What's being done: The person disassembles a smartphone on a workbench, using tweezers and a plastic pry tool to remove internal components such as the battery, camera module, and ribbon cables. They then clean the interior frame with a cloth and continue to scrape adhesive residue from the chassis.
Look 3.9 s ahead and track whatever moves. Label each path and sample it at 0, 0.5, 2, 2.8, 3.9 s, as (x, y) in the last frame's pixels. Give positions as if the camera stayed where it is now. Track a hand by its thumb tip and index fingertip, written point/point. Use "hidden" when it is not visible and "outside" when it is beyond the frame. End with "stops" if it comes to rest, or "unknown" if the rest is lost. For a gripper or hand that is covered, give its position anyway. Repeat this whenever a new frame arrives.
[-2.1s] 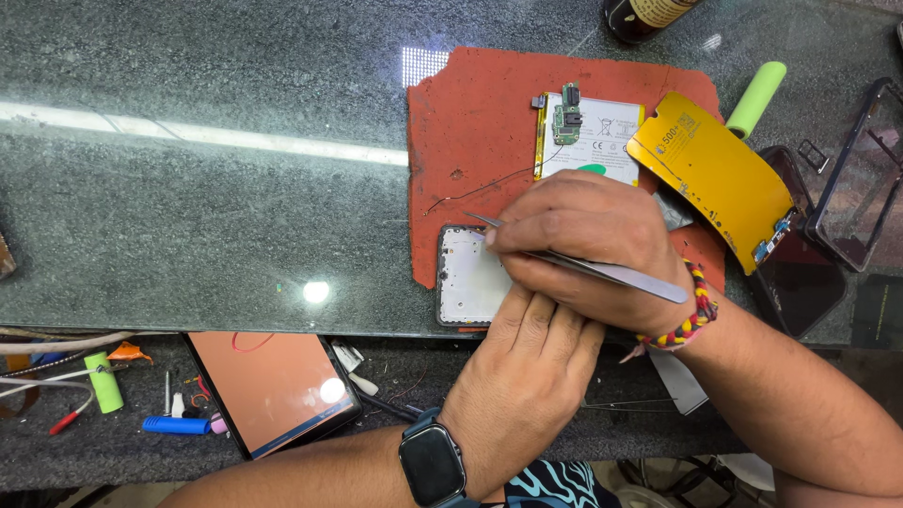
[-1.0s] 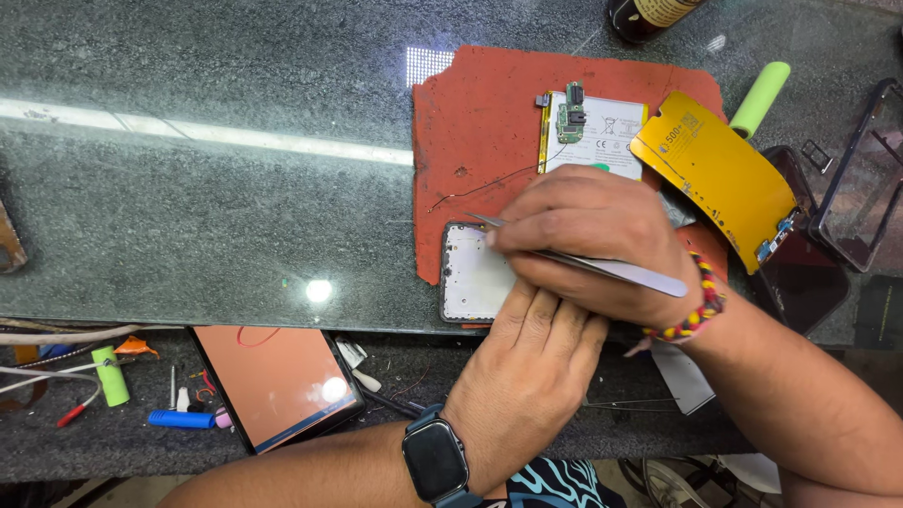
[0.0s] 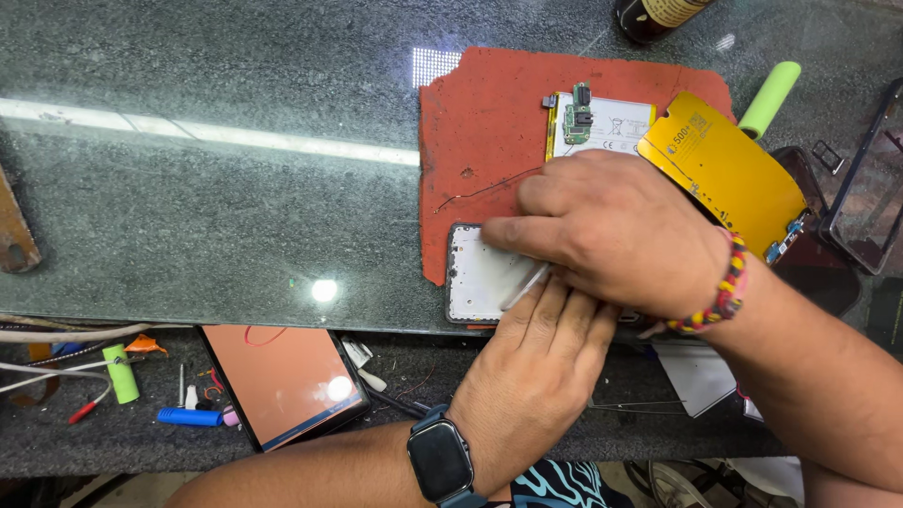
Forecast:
metal tweezers: (542, 274) (503, 267) (486, 268) (474, 260) (477, 256)
right hand: (534, 254)/(493, 234) (518, 249)/(474, 226) (494, 241)/(484, 215) (483, 246)/(476, 219) (500, 236)/(504, 220)

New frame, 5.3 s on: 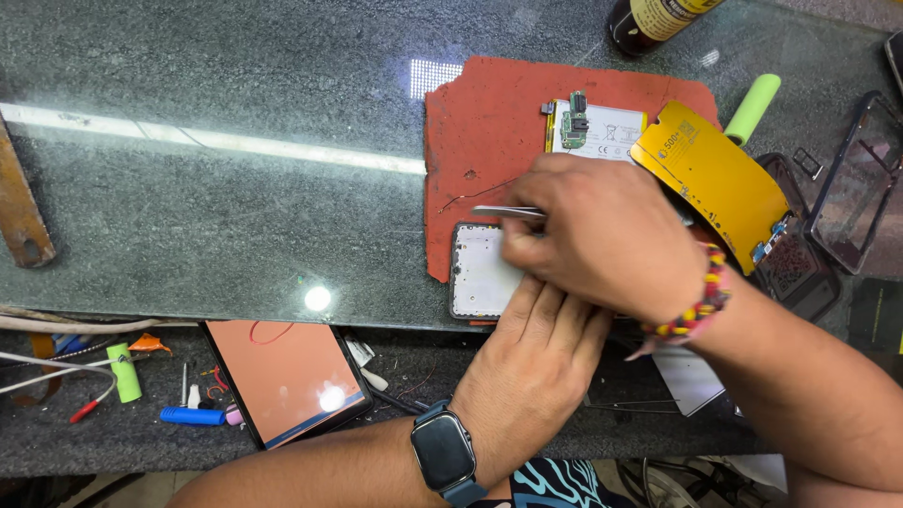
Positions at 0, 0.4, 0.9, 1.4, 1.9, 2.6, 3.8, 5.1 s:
metal tweezers: (523, 213) (524, 210) (532, 209) (574, 204) (722, 248) (690, 298) (629, 286) (669, 273)
right hand: (505, 225)/(514, 210) (512, 226)/(520, 210) (519, 224)/(529, 211) (552, 209)/(552, 204) (663, 254)/(681, 229) (631, 276)/(664, 276) (584, 271)/(605, 261) (602, 258)/(632, 268)

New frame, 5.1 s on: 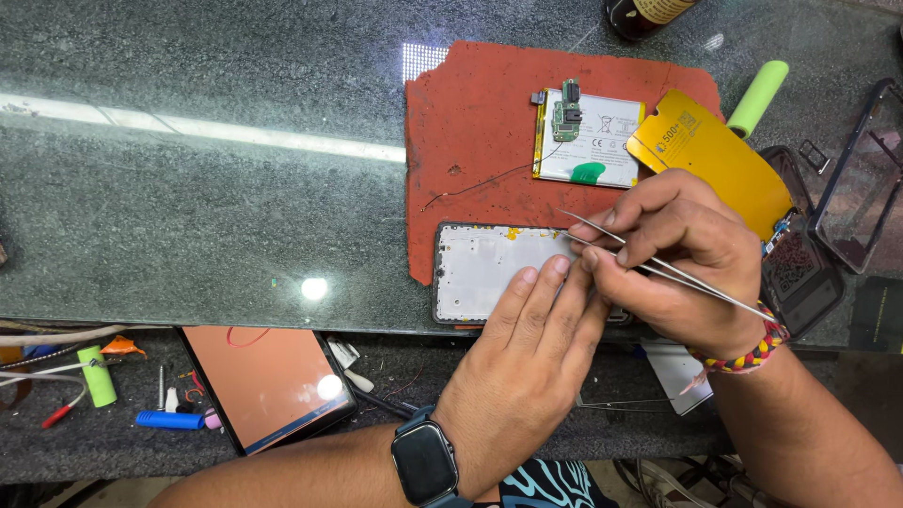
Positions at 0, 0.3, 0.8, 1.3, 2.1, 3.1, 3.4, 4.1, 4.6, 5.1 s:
metal tweezers: (666, 271) (667, 272) (653, 272) (638, 282) (597, 284) (678, 248) (713, 329) (699, 463) (635, 463) (684, 422)
left hand: (578, 362)/(597, 283) (580, 361)/(597, 282) (581, 363)/(595, 284) (576, 363)/(594, 295) (577, 368)/(591, 296) (582, 366)/(597, 289) (576, 366)/(602, 290) (590, 407)/(609, 356) (585, 455)/(578, 439) (576, 346)/(594, 281)
right hand: (597, 255)/(627, 265) (598, 256)/(629, 266) (578, 257)/(610, 263) (563, 265)/(596, 271) (539, 277)/(563, 273) (594, 242)/(629, 240) (636, 300)/(664, 301) (678, 464)/(682, 442) (725, 491)/(655, 478) (626, 374)/(659, 381)

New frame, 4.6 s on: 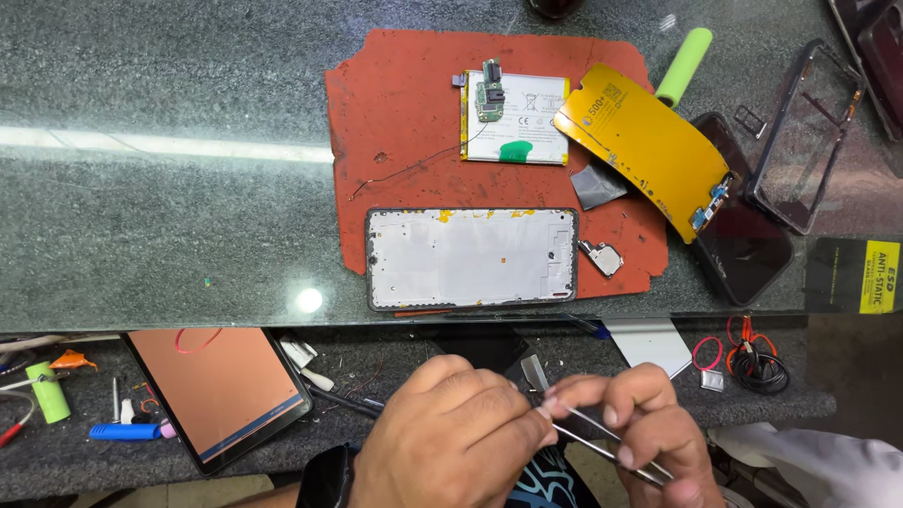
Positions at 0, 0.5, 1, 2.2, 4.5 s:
metal tweezers: (610, 443) (658, 398) (634, 402) (613, 372) (696, 425)
phone chassis with silver plate: (471, 258) (471, 259) (469, 271) (469, 282) (469, 281)
left hand: (552, 437)/(544, 421) (539, 329)/(551, 262) (542, 330)/(544, 267) (535, 327)/(547, 267) (618, 503)/(646, 481)
right hand: (696, 463)/(631, 457) (600, 355)/(630, 360) (585, 343)/(619, 359) (576, 315)/(602, 335) (629, 391)/(659, 397)

